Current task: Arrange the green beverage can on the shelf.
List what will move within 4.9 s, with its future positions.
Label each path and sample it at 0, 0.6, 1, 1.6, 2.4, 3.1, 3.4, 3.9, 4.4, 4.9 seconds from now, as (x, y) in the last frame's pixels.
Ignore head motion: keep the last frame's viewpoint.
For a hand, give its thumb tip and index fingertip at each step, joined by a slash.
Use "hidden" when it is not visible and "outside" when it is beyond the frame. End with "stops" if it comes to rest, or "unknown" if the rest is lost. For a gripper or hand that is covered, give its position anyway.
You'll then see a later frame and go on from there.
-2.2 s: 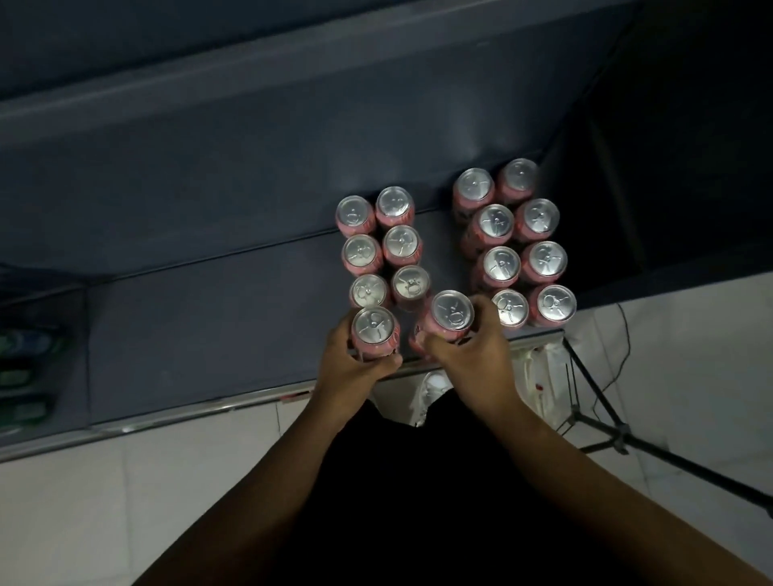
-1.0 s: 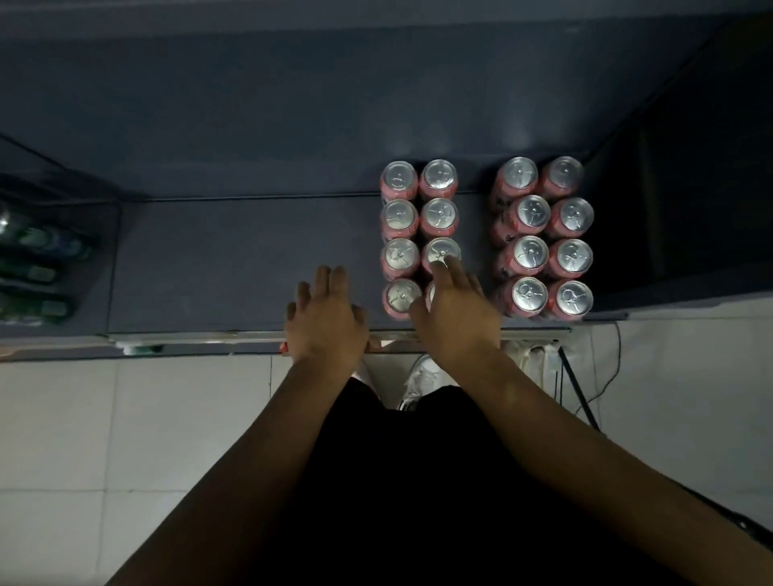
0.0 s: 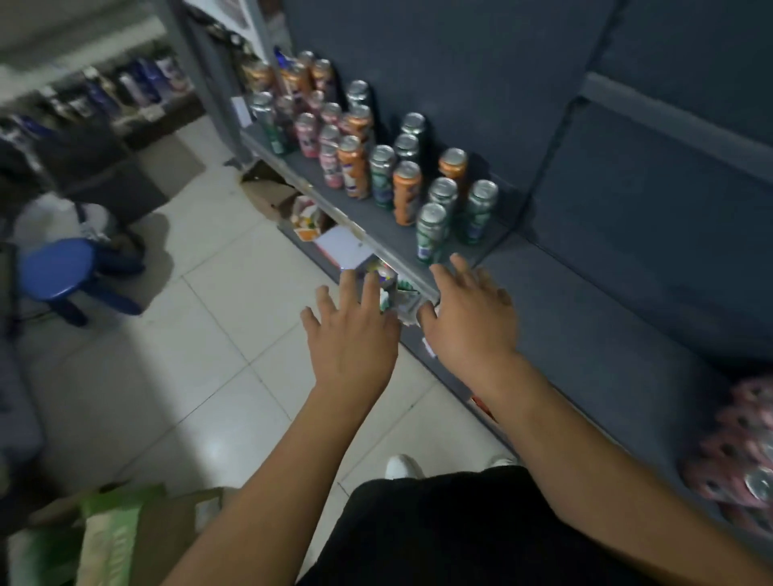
pink Mirinda can: (308, 134) (308, 134) (308, 134) (308, 134) (308, 134) (303, 130) (283, 110) (276, 65) (279, 39) (310, 49)
pink Mirinda can: (331, 166) (331, 166) (331, 166) (331, 166) (331, 166) (316, 149) (307, 117) (311, 83) (321, 76) (340, 110)
left hand: (388, 315)/(368, 280) (288, 233)/(269, 214) (284, 156)/(267, 142) (286, 115)/(287, 99) (315, 137)/(307, 132) (303, 140)/(308, 129) (290, 108)/(294, 105) (275, 37)/(295, 68) (277, 14)/(301, 39) (305, 41)/(341, 48)
right hand: (426, 300)/(437, 261) (323, 207)/(332, 187) (314, 135)/(323, 119) (306, 112)/(323, 107) (314, 161)/(349, 160) (301, 146)/(325, 149) (303, 112)/(316, 114) (327, 55)/(323, 79) (318, 57)/(341, 71) (336, 86)/(375, 95)

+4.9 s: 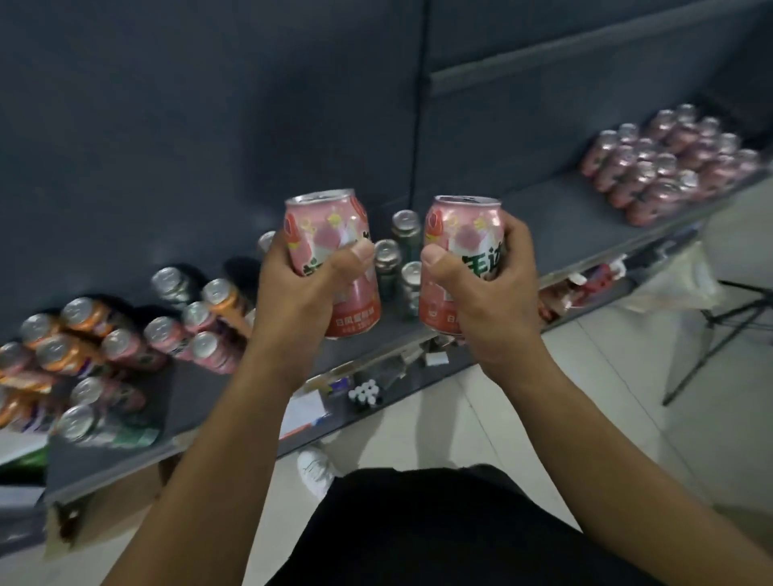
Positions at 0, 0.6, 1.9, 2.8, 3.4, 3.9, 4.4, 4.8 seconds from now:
pink Mirinda can: (333, 262) (640, 218) (690, 78) (595, 136) (558, 154) (545, 169) stops
pink Mirinda can: (461, 265) (764, 265) (758, 70) (640, 118) (584, 146) (570, 157) stops
left hand: (367, 253)/(343, 227) (693, 208)/(648, 194) (715, 59)/(690, 64) (613, 130)/(585, 127) (580, 160)/(549, 152) (561, 177)/(535, 168) (595, 142)/(573, 143) (615, 122)/(590, 111)
right hand: (426, 254)/(470, 217) (743, 236)/outside (751, 51)/(767, 44) (631, 103)/(631, 109) (580, 157)/(586, 140) (570, 168)/(573, 154) (604, 159)/(596, 141) (641, 132)/(629, 110)

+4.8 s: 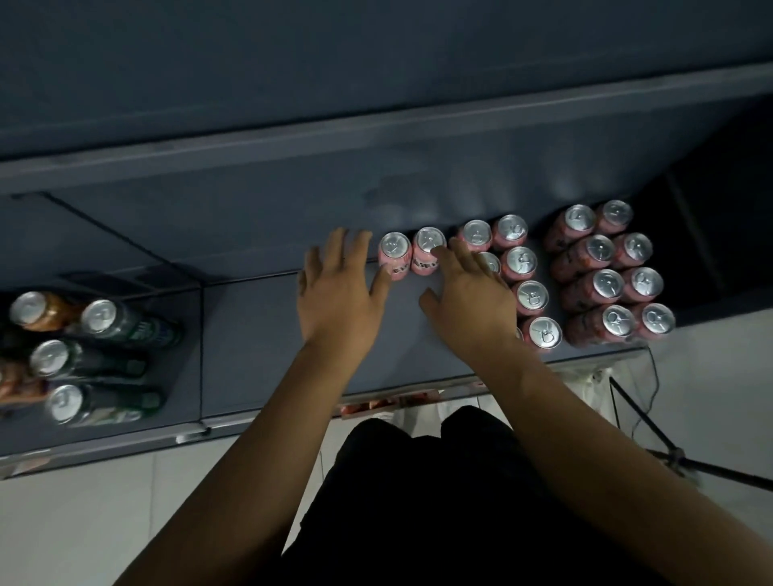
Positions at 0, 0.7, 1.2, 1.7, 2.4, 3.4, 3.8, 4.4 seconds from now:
left hand: (384, 269)/(362, 237) (349, 422)/(306, 374) outside outside outside outside outside outside
right hand: (429, 290)/(436, 242) (402, 396)/(404, 333) (161, 554)/(145, 478) outside outside outside outside outside

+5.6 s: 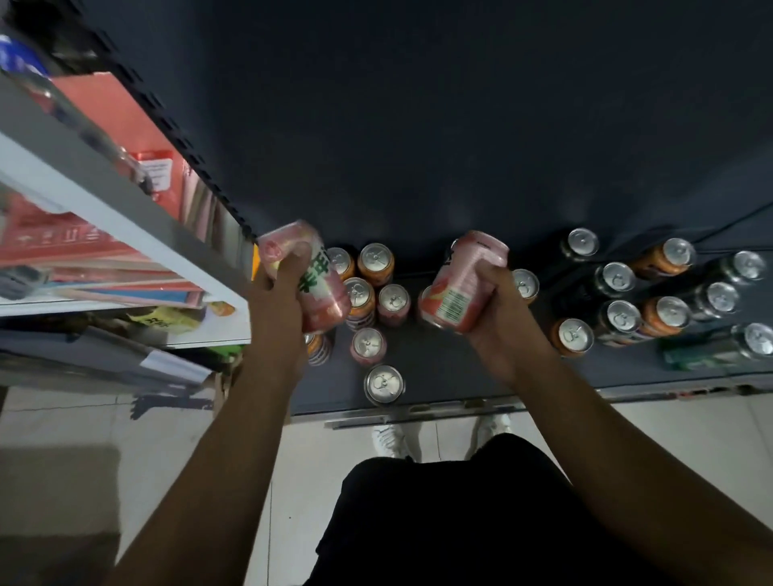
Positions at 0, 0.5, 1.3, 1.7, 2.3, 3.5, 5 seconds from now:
pink Mirinda can: (304, 277) (429, 290) outside outside outside outside outside
pink Mirinda can: (463, 283) (549, 293) outside outside outside outside outside
left hand: (305, 249)/(297, 244) (457, 306)/(444, 277) outside outside outside outside outside
right hand: (473, 266)/(453, 266) (583, 263)/(525, 263) outside outside outside outside outside

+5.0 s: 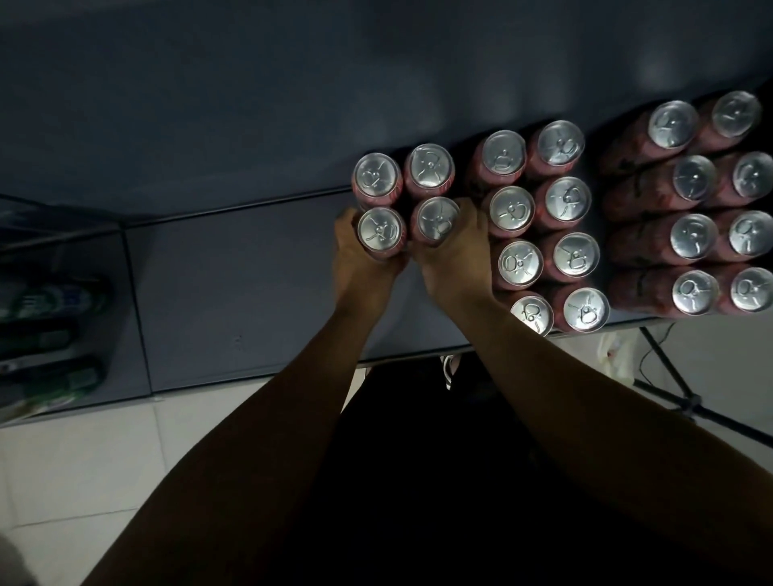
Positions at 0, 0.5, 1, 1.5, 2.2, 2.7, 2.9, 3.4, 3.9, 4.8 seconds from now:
left hand: (412, 256)/(364, 218) (408, 254)/(369, 214) (346, 297)/(314, 240) (289, 559)/(198, 505) outside outside outside outside outside outside
right hand: (406, 246)/(450, 207) (414, 249)/(453, 201) (434, 289)/(456, 224) (393, 515)/(386, 394) outside outside outside outside outside outside

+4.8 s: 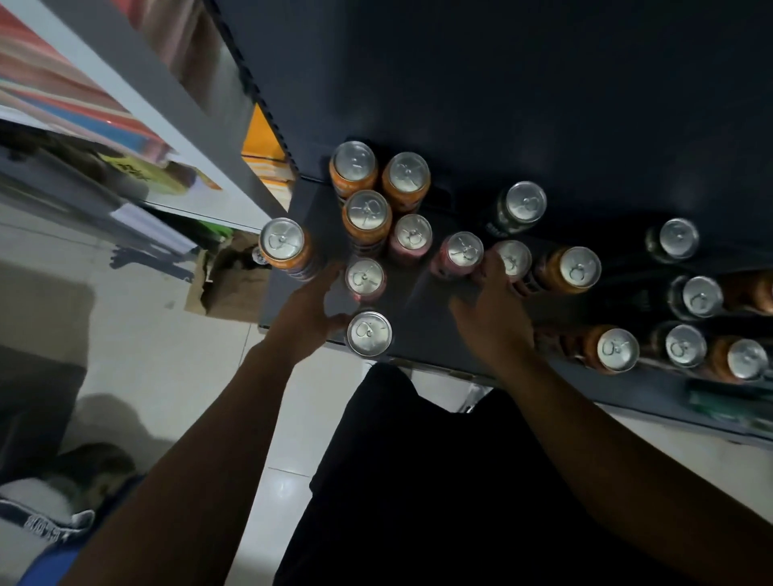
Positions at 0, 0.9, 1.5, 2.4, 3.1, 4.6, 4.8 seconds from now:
pink Mirinda can: (365, 280) (361, 271) (374, 283) (333, 286) (537, 331) outside outside
pink Mirinda can: (458, 256) (446, 265) (436, 287) (452, 298) (620, 304) outside outside
left hand: (351, 325)/(340, 267) (367, 304)/(362, 262) (363, 314)/(369, 270) (339, 320)/(326, 274) (525, 384)/(525, 303) outside outside
right hand: (455, 297)/(492, 251) (420, 278)/(461, 254) (412, 297)/(451, 279) (424, 293)/(469, 264) (631, 276)/(601, 262) outside outside

